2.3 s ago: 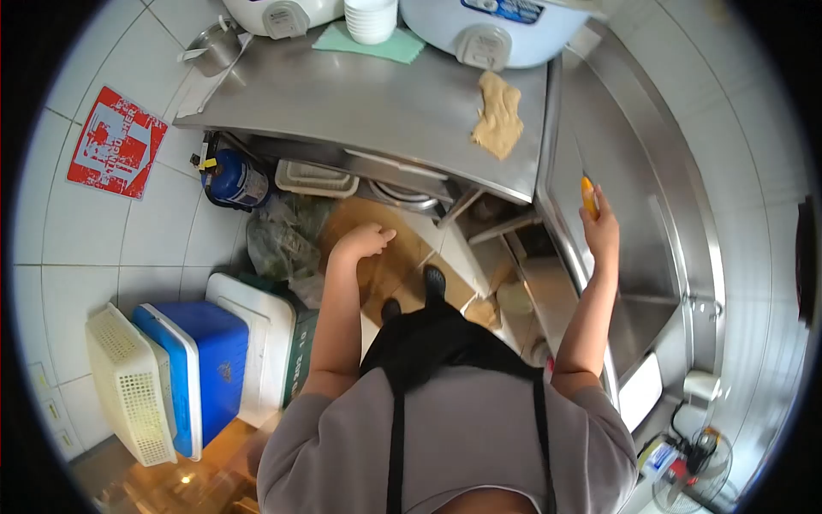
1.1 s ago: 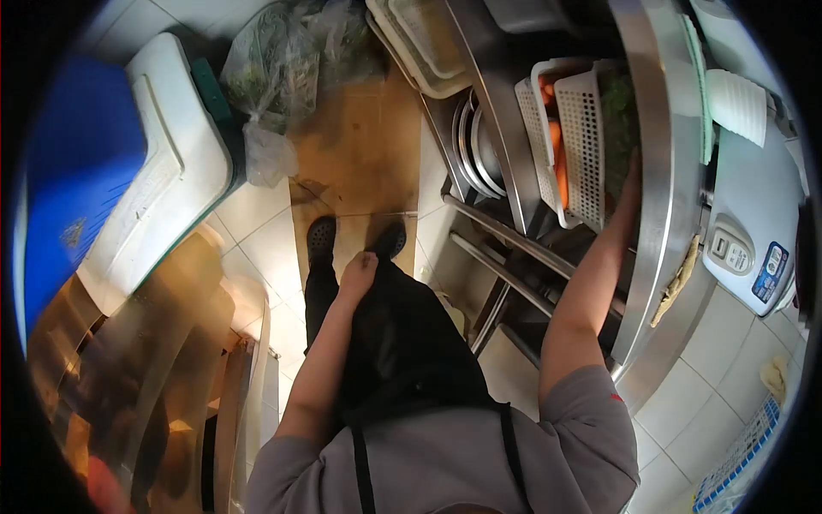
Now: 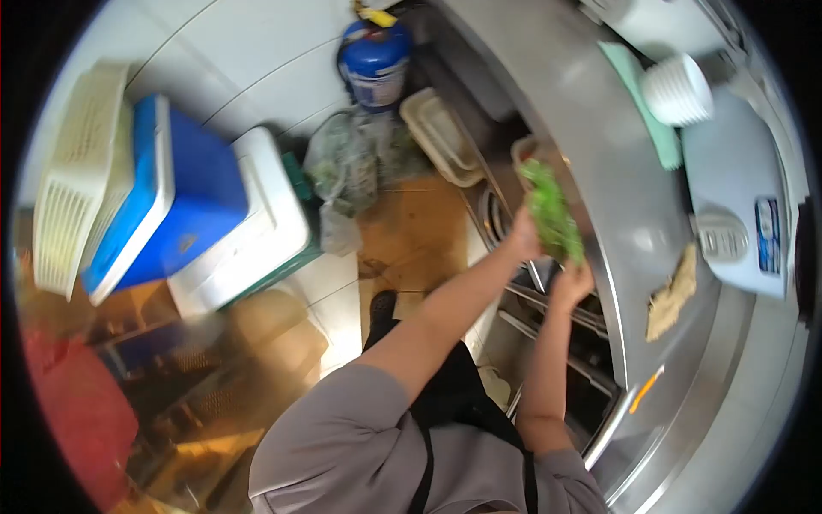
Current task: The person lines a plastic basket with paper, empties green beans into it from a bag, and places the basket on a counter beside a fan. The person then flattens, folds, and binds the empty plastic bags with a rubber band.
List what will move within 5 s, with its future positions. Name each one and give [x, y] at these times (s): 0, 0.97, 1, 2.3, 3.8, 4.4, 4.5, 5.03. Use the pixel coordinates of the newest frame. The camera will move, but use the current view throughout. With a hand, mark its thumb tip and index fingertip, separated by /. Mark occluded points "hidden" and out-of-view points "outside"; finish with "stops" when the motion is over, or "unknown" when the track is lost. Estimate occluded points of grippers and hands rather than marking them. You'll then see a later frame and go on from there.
green plastic bag of green beans: [552, 213] [378, 242] [389, 243] [644, 458] [626, 489] [584, 504] [581, 510] [610, 501]
white perforated plastic basket: [77, 177] [77, 177] [77, 177] [71, 184] hidden [732, 420] [722, 408] [679, 375]
left hand: [527, 190]/[565, 205] [300, 257]/[350, 239] [293, 255]/[341, 240] [57, 271]/[66, 268] unknown
right hand: [566, 259]/[573, 245] [500, 255]/[484, 245] [526, 245]/[511, 234] outside/[670, 513] outside outside outside outside

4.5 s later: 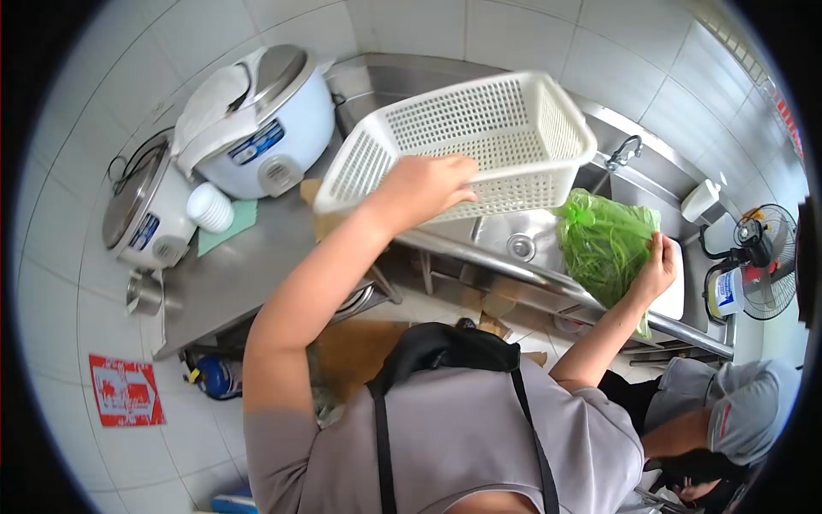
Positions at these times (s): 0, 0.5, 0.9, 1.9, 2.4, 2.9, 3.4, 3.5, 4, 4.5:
orange-handled knife: [398, 191] [398, 191] [398, 191] [398, 191] [398, 191] [398, 191] [398, 191] [398, 191] [396, 191] [537, 373]
green plastic bag of green beans: [608, 247] [608, 226] [545, 164] [473, 126] [469, 160] [451, 148] [472, 144] [466, 148] stops
small pale green vegetable scrap: hidden hidden [372, 178] [292, 244] [322, 182] hidden hidden hidden hidden hidden
left hand: [475, 195]/[460, 180] [483, 183]/[480, 173] [364, 158]/[366, 149] [269, 235]/[273, 226] [316, 176]/[307, 163] [193, 360]/[191, 353] outside outside [250, 275]/[239, 258] [330, 197]/[314, 188]
right hand: [660, 235]/[656, 233] [656, 185]/[651, 185] [575, 100]/[571, 101] [467, 69]/[467, 70] [467, 109]/[469, 110] [413, 106]/[413, 107] [387, 153]/[389, 150] [378, 176]/[383, 175] [399, 205]/[408, 192] [556, 426]/[561, 404]

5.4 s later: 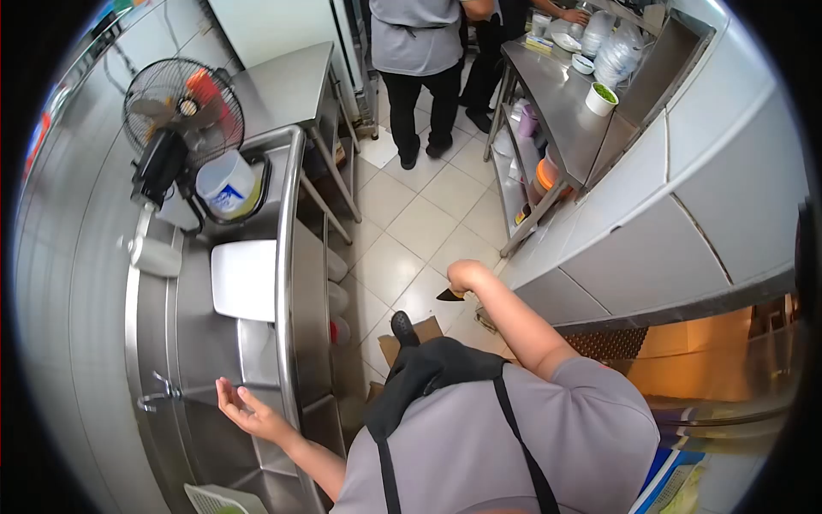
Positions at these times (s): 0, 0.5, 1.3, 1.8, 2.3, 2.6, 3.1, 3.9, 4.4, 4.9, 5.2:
orange-handled knife: [452, 294] [478, 208] [454, 108] [438, 54] [447, 37] [446, 21] [482, 8] [576, 24] stops
left hand: [237, 391]/[221, 381] [302, 146]/[307, 138] [384, 43]/[385, 43] [387, 5]/[387, 6] outside outside outside outside outside outside outside
right hand: [463, 288]/[462, 285] [489, 204]/[490, 207] [461, 99]/[461, 101] [443, 47]/[445, 50] [449, 31]/[451, 34] [448, 17]/[449, 20] [480, 3]/[480, 6] [565, 15]/[566, 17] [412, 33]/[412, 35] [399, 42]/[396, 45] [385, 46]/[381, 50]

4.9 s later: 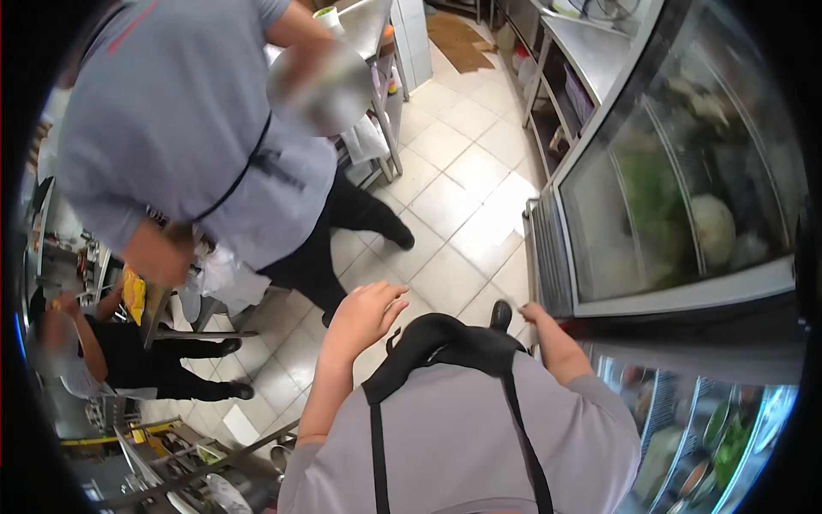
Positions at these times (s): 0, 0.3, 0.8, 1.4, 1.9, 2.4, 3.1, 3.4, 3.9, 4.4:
left hand: [404, 303]/[403, 292] [505, 219]/[498, 210] [437, 157]/[425, 157] [341, 161]/[345, 164] [266, 181]/[263, 183] [266, 192]/[258, 196] [275, 167]/[271, 169] [287, 178]/[287, 178] [296, 181]/[289, 186] [303, 175]/[298, 177]
right hand: [514, 310]/[519, 312] [543, 261]/[547, 262] [527, 215]/[529, 223] [413, 157]/[406, 155] [328, 136]/[323, 134] [323, 133]/[315, 137] [318, 141]/[311, 143] [290, 176]/[287, 176] [288, 180]/[288, 180] [298, 170]/[300, 170]

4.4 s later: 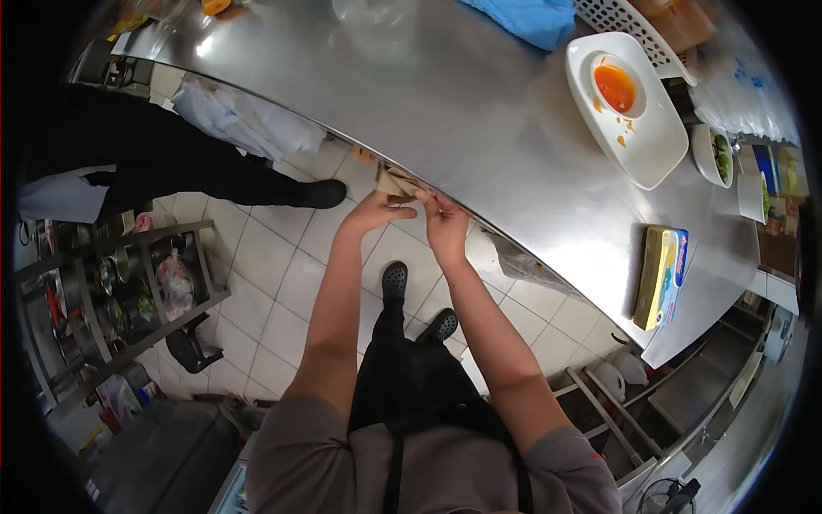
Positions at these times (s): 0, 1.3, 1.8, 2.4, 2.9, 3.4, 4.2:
brown paper bag: [399, 184] [459, 236] [584, 437] [664, 455] [691, 369] [732, 373] [766, 325]
left hand: [412, 206]/[413, 187] [398, 133]/[389, 133] [521, 433]/[532, 407] [663, 451]/[659, 443] [681, 367]/[682, 352] [728, 383]/[733, 373] [769, 326]/[769, 322]
right hand: [421, 195]/[423, 194] [514, 224]/[522, 216] [610, 474]/[613, 455] [648, 467]/[650, 462] [676, 397]/[674, 398] [727, 387]/[726, 385] [768, 326]/[768, 326]

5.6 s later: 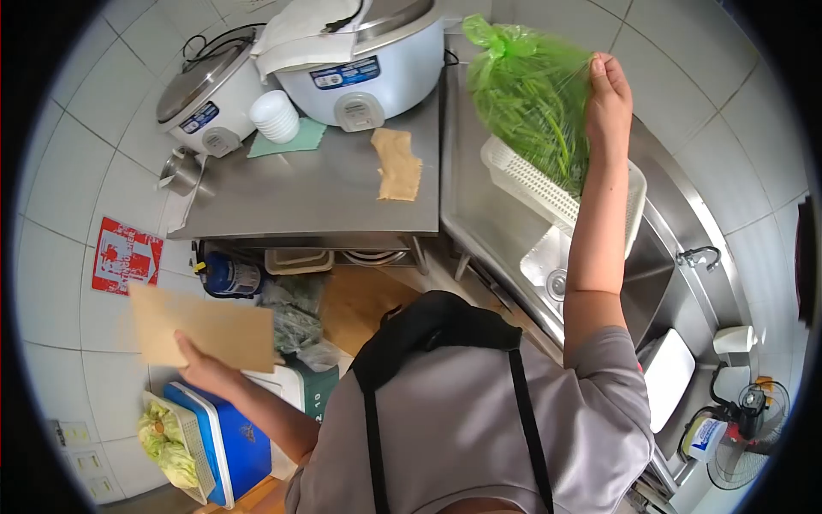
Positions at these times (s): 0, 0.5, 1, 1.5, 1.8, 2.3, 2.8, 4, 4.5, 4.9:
green plastic bag of green beans: [536, 103] [390, 182] [401, 177] stops
brown paper bag: [203, 330] [260, 275] [253, 266] [265, 262] [269, 286] [296, 291] [341, 290] [623, 360] [650, 335] [680, 326]
left hand: [177, 333]/[178, 326] [232, 283]/[225, 275] [239, 271]/[234, 266] [242, 278]/[227, 261] [251, 258]/[242, 258] [266, 281]/[262, 278] [355, 246]/[342, 240] [627, 326]/[627, 322] [650, 302]/[649, 299] [661, 305]/[669, 308]
right hand: [596, 57]/[583, 55] [396, 165]/[398, 161] [274, 300]/[255, 226] [287, 250]/[254, 245] [282, 261]/[271, 236] [338, 261]/[340, 249] [377, 254]/[368, 219] [660, 348]/[667, 341] [671, 330]/[681, 327] [688, 344]/[717, 300]

